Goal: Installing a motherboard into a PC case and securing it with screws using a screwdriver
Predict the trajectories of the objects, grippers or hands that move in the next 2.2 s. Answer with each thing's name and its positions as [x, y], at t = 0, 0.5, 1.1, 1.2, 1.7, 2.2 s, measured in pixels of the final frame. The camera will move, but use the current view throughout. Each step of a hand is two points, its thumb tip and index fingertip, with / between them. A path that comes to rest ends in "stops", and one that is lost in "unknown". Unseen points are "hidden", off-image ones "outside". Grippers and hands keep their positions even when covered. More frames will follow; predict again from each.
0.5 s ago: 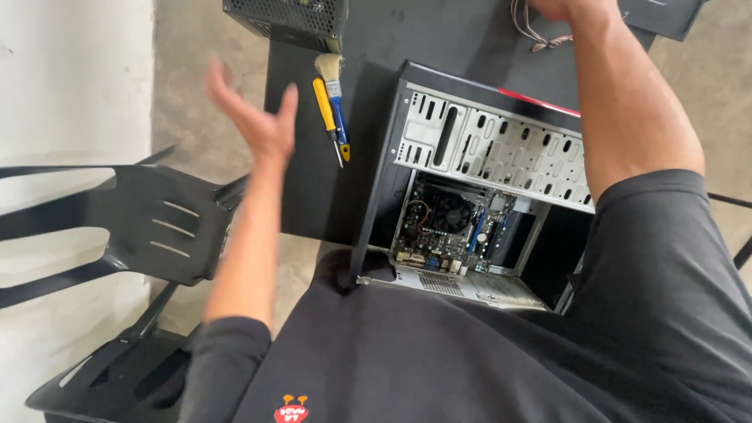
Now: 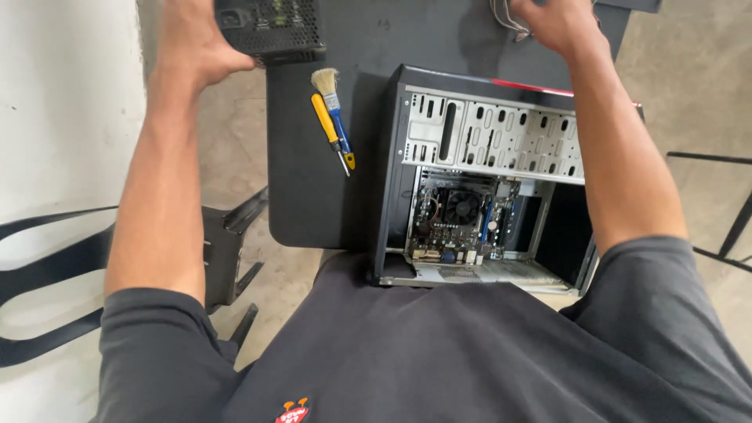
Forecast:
black power supply with cable bundle: [268, 28] [144, 76] [71, 71] [120, 99] [409, 234] [488, 281]
left hand: [255, 55]/outside [113, 85]/[45, 74] outside outside [317, 224]/[352, 202] [411, 260]/[444, 249]
right hand: [522, 11]/outside [295, 173]/[283, 123] [279, 339]/[279, 294] [341, 416]/[316, 328] [620, 368]/[650, 363] [604, 353]/[628, 334]

